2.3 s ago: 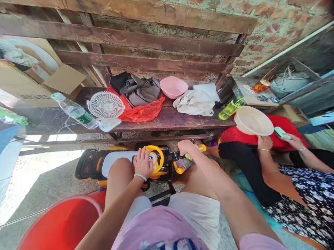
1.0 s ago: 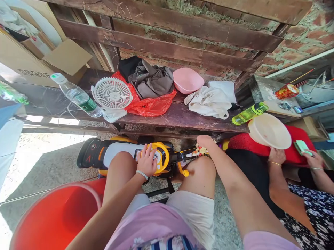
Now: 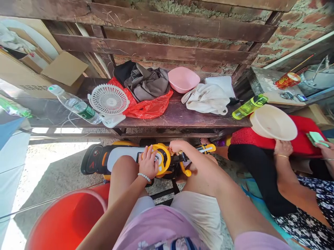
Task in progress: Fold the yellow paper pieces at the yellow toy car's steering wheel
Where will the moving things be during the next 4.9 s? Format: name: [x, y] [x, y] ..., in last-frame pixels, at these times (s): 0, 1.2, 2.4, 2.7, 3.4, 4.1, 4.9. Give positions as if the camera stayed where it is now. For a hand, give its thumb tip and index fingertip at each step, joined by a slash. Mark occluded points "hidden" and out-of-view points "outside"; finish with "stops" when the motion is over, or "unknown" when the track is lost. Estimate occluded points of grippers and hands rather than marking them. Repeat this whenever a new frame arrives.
yellow cloth with red pattern: [178, 153] [205, 152] [199, 163] [186, 166] [183, 172] [181, 166] [172, 168]
left hand: [156, 160]/[157, 152] [156, 159]/[157, 150] [156, 159]/[156, 150] [156, 159]/[157, 150] [156, 159]/[157, 150] [156, 161]/[157, 150] [134, 178]/[138, 166]
right hand: [175, 154]/[170, 153] [203, 153]/[207, 145] [200, 160]/[202, 148] [187, 163]/[192, 152] [186, 172]/[182, 161] [170, 167]/[169, 157] [173, 160]/[168, 153]

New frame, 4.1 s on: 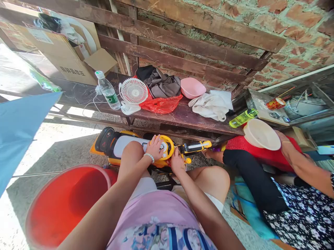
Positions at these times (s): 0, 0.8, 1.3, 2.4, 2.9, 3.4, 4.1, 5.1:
yellow cloth with red pattern: [181, 158] [177, 153] [159, 146] [156, 140] [171, 153] [155, 142] [166, 134] [154, 156]
left hand: [161, 149]/[163, 140] [142, 158]/[145, 150] [144, 166]/[147, 159] [152, 170]/[155, 155] [151, 169]/[154, 154] [146, 165]/[145, 150] [150, 162]/[154, 150] [145, 161]/[152, 143]
right hand: [172, 157]/[171, 149] [179, 146]/[175, 141] [155, 154]/[157, 140] [157, 141]/[154, 139] [170, 159]/[167, 157] [156, 151]/[153, 143] [170, 144]/[162, 136] [155, 164]/[151, 155]

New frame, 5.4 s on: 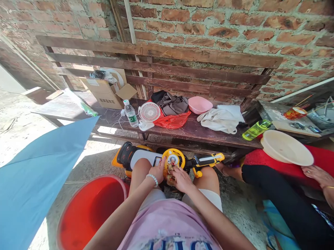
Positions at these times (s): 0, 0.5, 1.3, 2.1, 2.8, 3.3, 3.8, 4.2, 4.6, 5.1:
yellow cloth with red pattern: [171, 175] [182, 155] [181, 161] [177, 159] [178, 176] [180, 172] [161, 163] [167, 155] [179, 162] [168, 154]
left hand: [160, 174]/[165, 156] [160, 178]/[168, 164] [159, 177]/[166, 164] [161, 174]/[167, 164] [169, 177]/[175, 180] [181, 188]/[186, 173] [162, 180]/[166, 169] [161, 178]/[167, 166] [161, 178]/[167, 165] [161, 171]/[161, 157]
right hand: [175, 181]/[168, 173] [182, 158]/[177, 151] [181, 167]/[181, 159] [175, 168]/[177, 157] [178, 167]/[179, 163] [179, 169]/[178, 166] [165, 165]/[160, 163] [170, 153]/[168, 150] [180, 165]/[179, 162] [168, 162]/[166, 154]

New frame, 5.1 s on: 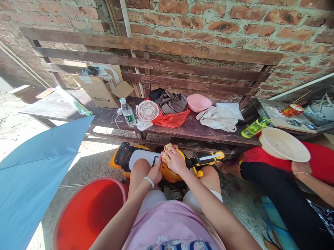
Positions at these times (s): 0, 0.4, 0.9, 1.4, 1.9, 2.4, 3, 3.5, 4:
yellow cloth with red pattern: [167, 153] [169, 171] [165, 150] [180, 160] [174, 169] [165, 156] [177, 177] [181, 174] [170, 178]
left hand: [161, 172]/[161, 156] [159, 173]/[158, 155] [159, 174]/[166, 159] [159, 174]/[166, 160] [159, 174]/[166, 159] [159, 177]/[166, 160] [158, 177]/[165, 163] [163, 180]/[168, 167] [164, 178]/[168, 167]
right hand: [168, 162]/[165, 154] [172, 178]/[168, 176] [169, 155]/[165, 153] [181, 169]/[179, 162] [177, 176]/[174, 165] [168, 160]/[161, 155] [177, 174]/[175, 173] [180, 170]/[182, 168] [169, 170]/[170, 171]

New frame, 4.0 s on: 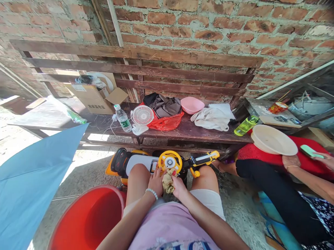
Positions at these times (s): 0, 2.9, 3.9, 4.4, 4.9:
yellow cloth with red pattern: [169, 181] [170, 186] [170, 167] [165, 163] [175, 179]
right hand: [166, 172]/[168, 174] [164, 176]/[165, 177] [174, 172]/[172, 169] [165, 171]/[162, 166] [172, 171]/[172, 165]

